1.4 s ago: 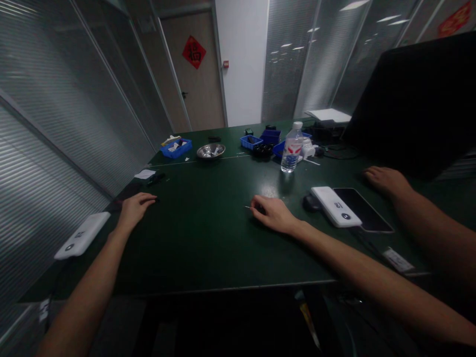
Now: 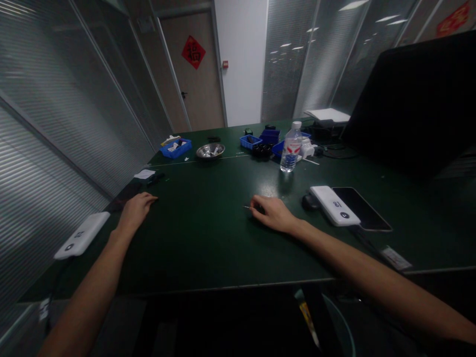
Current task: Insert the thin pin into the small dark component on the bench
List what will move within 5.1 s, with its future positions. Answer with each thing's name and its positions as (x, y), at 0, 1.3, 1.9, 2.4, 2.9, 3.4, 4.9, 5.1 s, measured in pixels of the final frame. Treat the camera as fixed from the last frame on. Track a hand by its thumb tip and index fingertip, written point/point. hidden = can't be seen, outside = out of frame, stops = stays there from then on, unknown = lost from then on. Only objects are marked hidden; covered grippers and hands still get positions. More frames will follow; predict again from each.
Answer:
small dark component: (156, 200) (156, 200) (155, 201) (156, 201) (156, 201) (168, 206) (240, 210) (240, 210)
left hand: (154, 203)/(160, 201) (154, 201)/(158, 198) (154, 201)/(153, 201) (154, 203)/(155, 201) (156, 204)/(156, 202) (165, 211)/(169, 205) (239, 211)/(240, 208) (239, 212)/(240, 209)

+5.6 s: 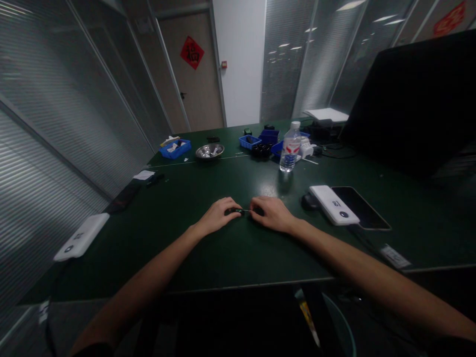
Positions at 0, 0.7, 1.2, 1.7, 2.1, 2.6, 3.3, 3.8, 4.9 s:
small dark component: (240, 211) (241, 213) (243, 214) (243, 215) (243, 213) (243, 213) (243, 214) (243, 214) (166, 198)
thin metal pin: (247, 210) (246, 211) (246, 212) hidden hidden hidden hidden (253, 202) (252, 204)
left hand: (240, 215)/(243, 211) (240, 216)/(245, 211) (240, 217)/(247, 212) (242, 219)/(249, 216) (243, 215)/(249, 211) (244, 218)/(249, 210) (239, 207)/(246, 206) (239, 211)/(244, 207) (168, 198)/(171, 196)

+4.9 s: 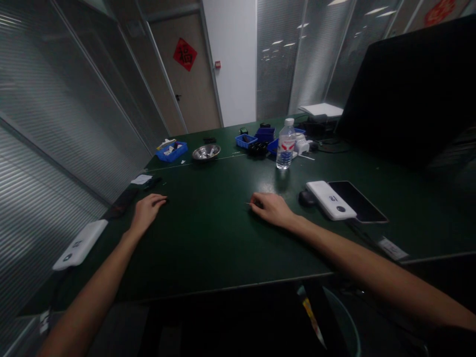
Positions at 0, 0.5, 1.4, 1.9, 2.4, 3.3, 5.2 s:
small dark component: (164, 201) hidden hidden hidden hidden hidden (150, 205)
left hand: (165, 201)/(169, 199) (151, 203)/(154, 199) (151, 204)/(155, 201) (151, 205)/(151, 201) (150, 205)/(152, 201) (150, 205)/(152, 203) (147, 209)/(151, 206)

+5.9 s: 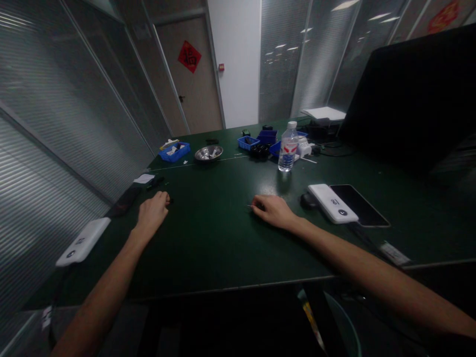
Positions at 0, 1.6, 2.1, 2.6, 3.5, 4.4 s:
small dark component: (170, 201) (240, 213) (240, 213) (240, 213) (238, 212) (243, 216)
thin metal pin: (251, 205) (248, 206) (249, 206) (248, 207) (247, 212) (246, 215)
right hand: (254, 209)/(254, 208) (253, 209)/(252, 206) (253, 210)/(252, 208) (254, 212)/(253, 210) (253, 215)/(253, 212) (250, 218)/(250, 217)

